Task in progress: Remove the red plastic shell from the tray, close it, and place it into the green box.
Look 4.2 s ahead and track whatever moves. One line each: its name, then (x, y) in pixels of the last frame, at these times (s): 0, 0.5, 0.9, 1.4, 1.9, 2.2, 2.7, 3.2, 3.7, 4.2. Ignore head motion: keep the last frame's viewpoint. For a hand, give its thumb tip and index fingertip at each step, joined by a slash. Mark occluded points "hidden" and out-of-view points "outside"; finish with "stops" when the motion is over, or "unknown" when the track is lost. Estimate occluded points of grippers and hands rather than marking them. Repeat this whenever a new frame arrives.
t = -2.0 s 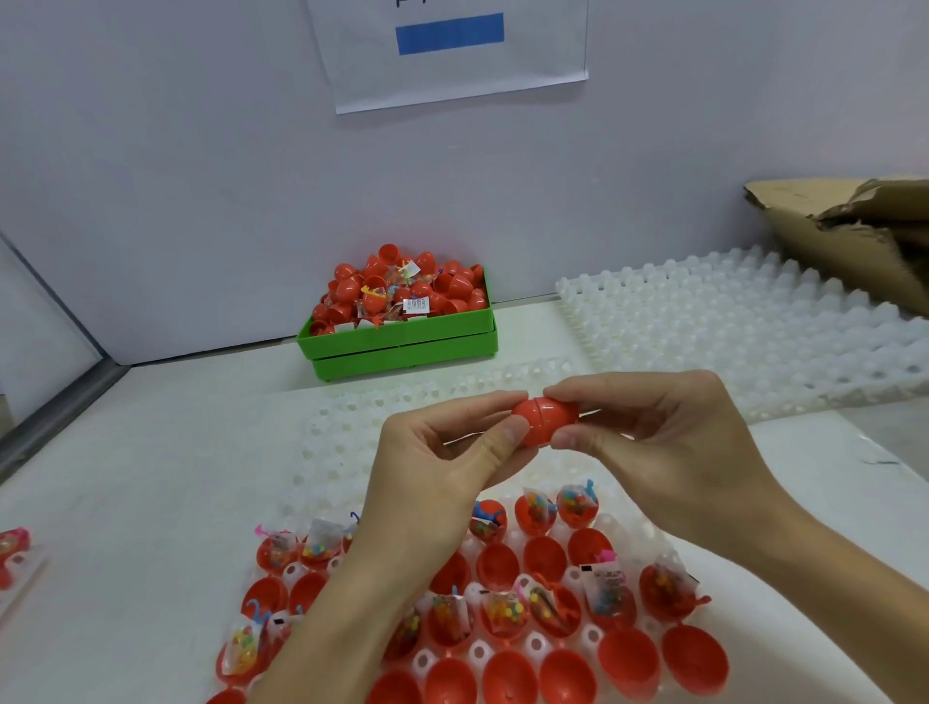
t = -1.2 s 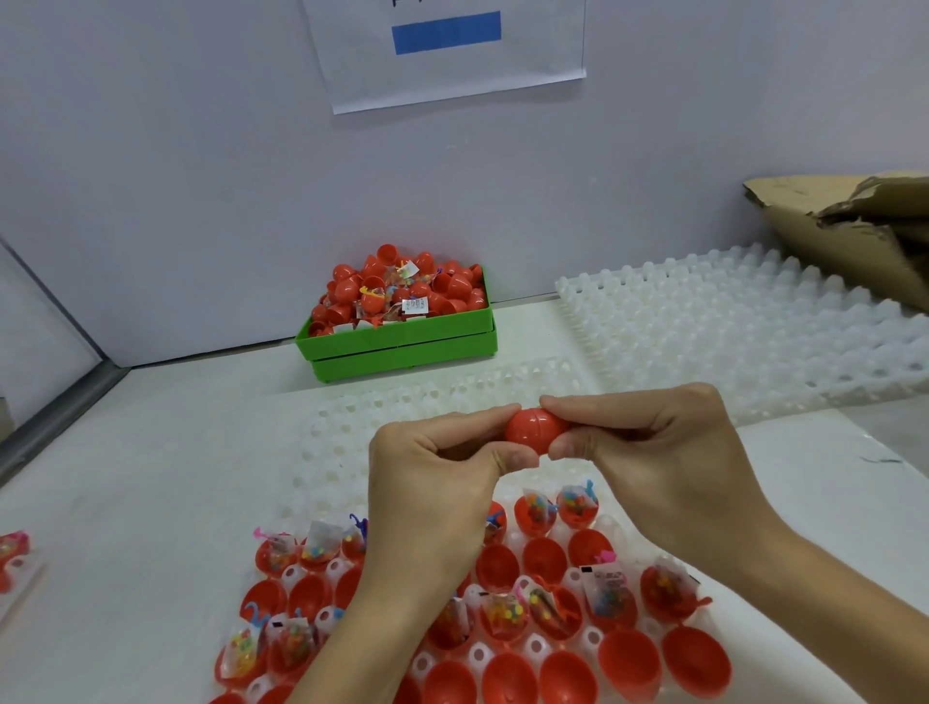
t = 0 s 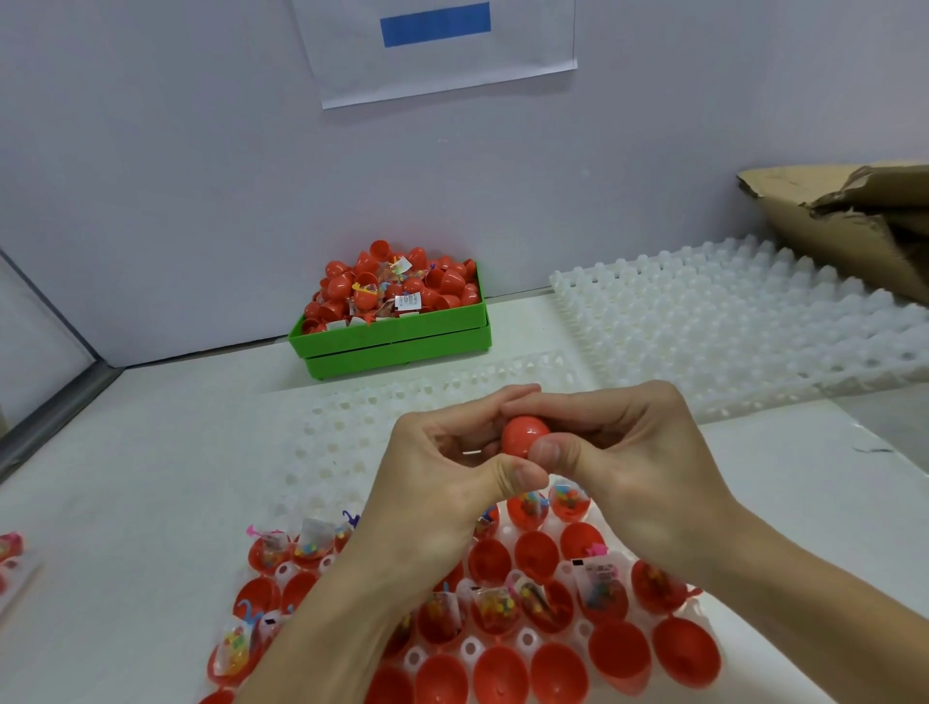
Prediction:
red plastic egg shell: (524, 437) (512, 408) (523, 412) (415, 254) (386, 213) (387, 218) (438, 227) (466, 268) stops
left hand: (548, 476)/(537, 400) (503, 402)/(513, 361) (500, 405)/(522, 380) (427, 279)/(428, 240) (388, 215)/(362, 229) (385, 216)/(356, 224) (391, 204)/(379, 221) (360, 249)/(367, 261) (446, 414)/(452, 432) (467, 424)/(470, 461)
right hand: (514, 448)/(497, 409) (536, 427)/(508, 376) (537, 422)/(519, 379) (435, 246)/(420, 254) (385, 196)/(413, 215) (387, 196)/(419, 209) (433, 204)/(449, 228) (470, 223)/(460, 211) (553, 330)/(520, 345) (569, 480)/(527, 430)

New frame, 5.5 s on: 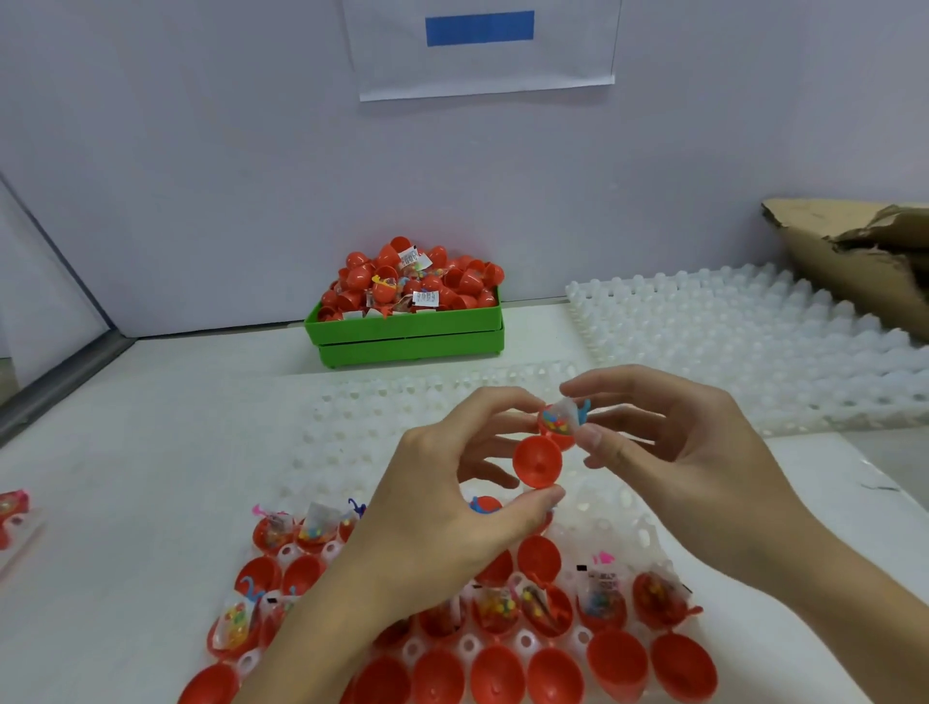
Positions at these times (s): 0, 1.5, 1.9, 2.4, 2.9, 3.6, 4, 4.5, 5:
red plastic egg shell: (549, 443) (557, 415) (554, 425) (560, 431) (563, 448) (547, 439) (553, 433) (551, 442) (548, 452)
left hand: (556, 490)/(549, 410) (529, 444)/(532, 395) (528, 446)/(547, 387) (541, 446)/(558, 388) (560, 464)/(574, 408) (555, 460)/(558, 404) (539, 442)/(538, 411) (548, 448)/(546, 433) (597, 486)/(574, 398)
right hand: (569, 436)/(559, 403) (579, 434)/(566, 391) (568, 454)/(569, 373) (570, 449)/(568, 412) (560, 461)/(579, 416) (562, 470)/(549, 419) (571, 456)/(567, 405) (564, 455)/(563, 398) (553, 454)/(544, 365)

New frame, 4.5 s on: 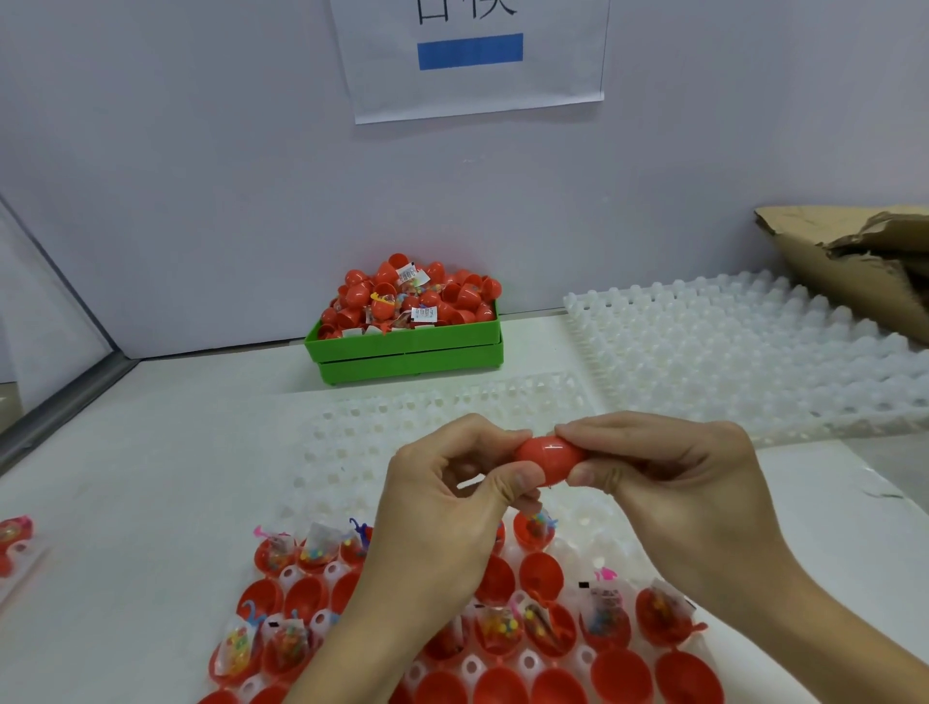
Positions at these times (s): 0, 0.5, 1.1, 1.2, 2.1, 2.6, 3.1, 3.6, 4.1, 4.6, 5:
red plastic egg shell: (549, 459) (548, 468) (536, 452) (538, 452) (559, 448) (556, 452) (551, 443) (495, 426) (521, 453) (679, 278) (843, 197)
left hand: (545, 465)/(543, 451) (595, 503)/(571, 413) (587, 474)/(546, 424) (590, 481)/(546, 403) (585, 492)/(556, 404) (569, 467)/(573, 414) (558, 470)/(568, 403) (535, 443)/(505, 416) (548, 487)/(517, 442) (528, 453)/(498, 396) (504, 440)/(490, 400)
right hand: (563, 471)/(559, 416) (552, 470)/(540, 381) (565, 446)/(515, 428) (566, 451)/(515, 415) (553, 459)/(518, 437) (562, 467)/(519, 444) (570, 400)/(498, 465) (577, 398)/(533, 445) (502, 477)/(494, 446) (680, 276)/(667, 294) (852, 192)/(834, 187)

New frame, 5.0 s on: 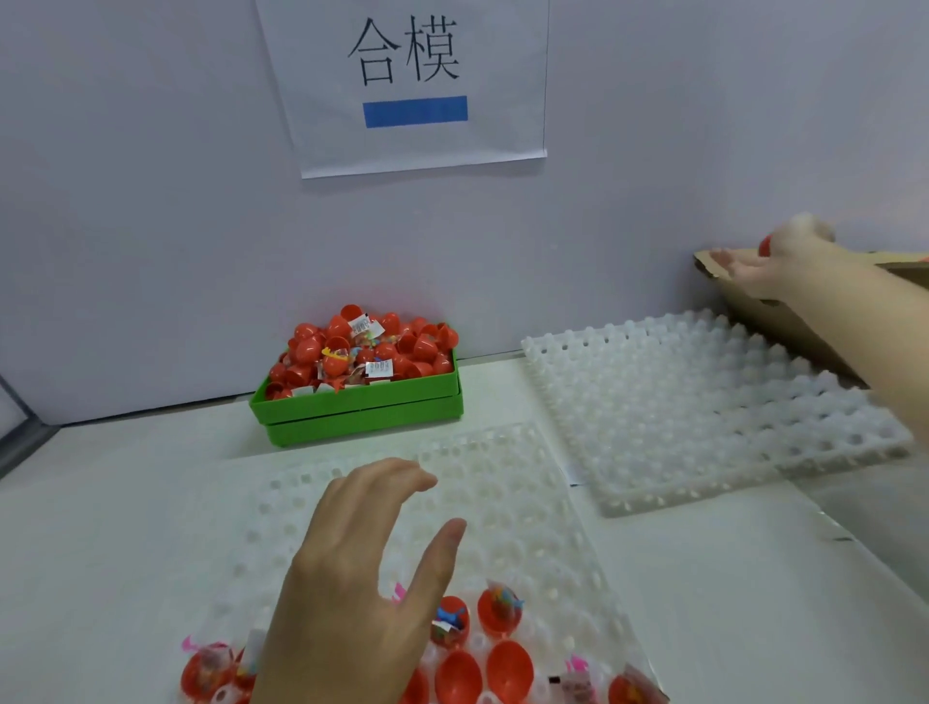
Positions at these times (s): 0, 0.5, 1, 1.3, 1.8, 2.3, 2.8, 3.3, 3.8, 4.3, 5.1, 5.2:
red plastic egg shell: (505, 640) (505, 640) (505, 640) (505, 640) (496, 585) (496, 580) (494, 576) (493, 575) (492, 566) (475, 545) (471, 501) (468, 497)
left hand: (460, 530)/(445, 483) (421, 525)/(431, 535) (431, 527)/(440, 528) (450, 540)/(459, 534) (476, 591)/(516, 516) (482, 570)/(492, 554) (478, 569)/(497, 542) (475, 569)/(497, 537) (464, 567)/(500, 525) (464, 546)/(465, 514) (478, 540)/(456, 480) (458, 535)/(443, 477)
right hand: (775, 243)/(759, 237) (568, 440)/(546, 440) (499, 631)/(460, 547) (496, 638)/(448, 540) (494, 587)/(459, 481) (505, 519)/(479, 487) (498, 532)/(492, 521) (504, 524)/(499, 538) (503, 510)/(498, 533) (498, 534)/(473, 508) (508, 521)/(499, 479) (502, 526)/(498, 480)

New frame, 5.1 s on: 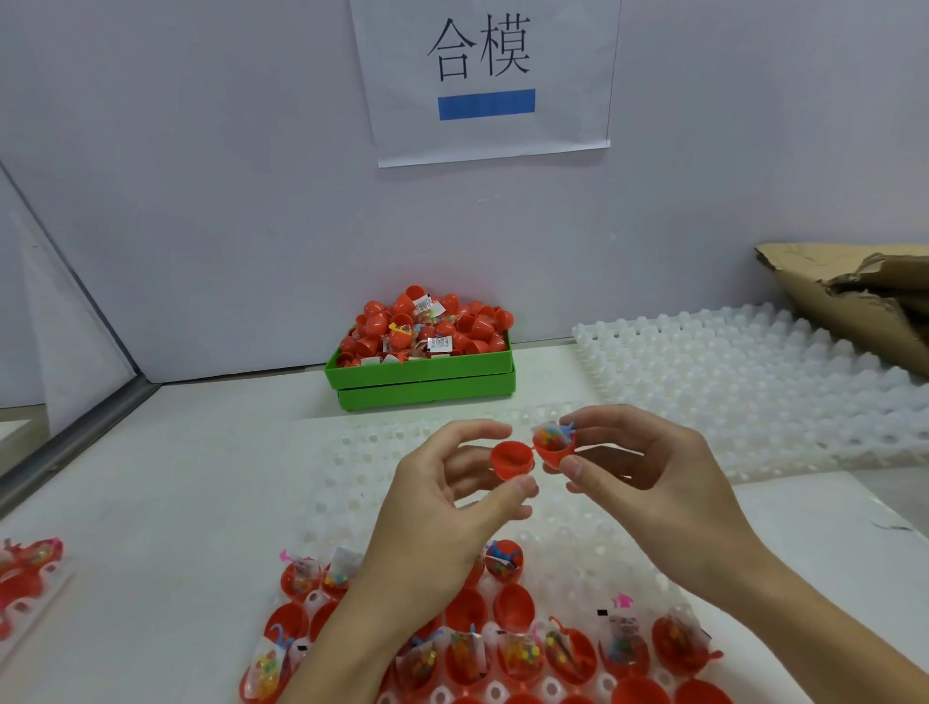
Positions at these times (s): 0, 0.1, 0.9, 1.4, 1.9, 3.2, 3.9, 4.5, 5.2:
red plastic egg shell: (533, 451) (531, 446) (538, 465) (538, 464) (540, 466) (535, 472) (539, 477) (537, 475) (524, 468)
left hand: (540, 483)/(520, 432) (524, 474)/(509, 429) (531, 478)/(543, 432) (528, 480)/(539, 430) (532, 479)/(544, 432) (540, 490)/(550, 452) (546, 496)/(556, 452) (525, 496)/(543, 462) (537, 487)/(532, 447)
right hand: (568, 466)/(560, 432) (563, 469)/(560, 431) (555, 490)/(532, 459) (557, 487)/(538, 463) (556, 492)/(541, 457) (549, 494)/(537, 457) (547, 491)/(536, 454) (543, 491)/(537, 462) (535, 478)/(508, 431)

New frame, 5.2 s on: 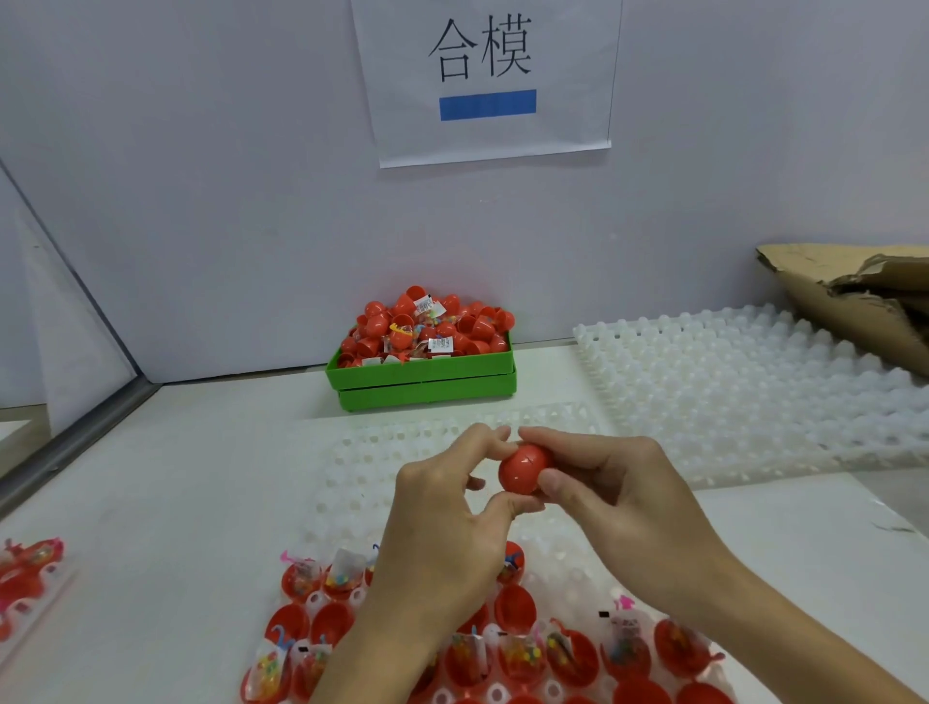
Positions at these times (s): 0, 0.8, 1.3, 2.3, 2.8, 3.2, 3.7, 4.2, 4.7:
red plastic egg shell: (525, 469) (518, 492) (535, 469) (523, 468) (531, 481) (533, 483) (520, 483) (528, 491) (495, 442)
left hand: (539, 488)/(533, 448) (496, 448)/(535, 450) (549, 491)/(559, 429) (528, 495)/(522, 465) (561, 506)/(550, 432) (529, 516)/(555, 471) (517, 499)/(555, 444) (512, 514)/(543, 479) (482, 440)/(514, 435)
right hand: (536, 479)/(509, 432) (492, 505)/(477, 456) (539, 453)/(506, 447) (532, 475)/(510, 457) (512, 483)/(490, 466) (520, 461)/(489, 480) (517, 466)/(484, 457) (526, 488)/(498, 501) (543, 461)/(504, 445)

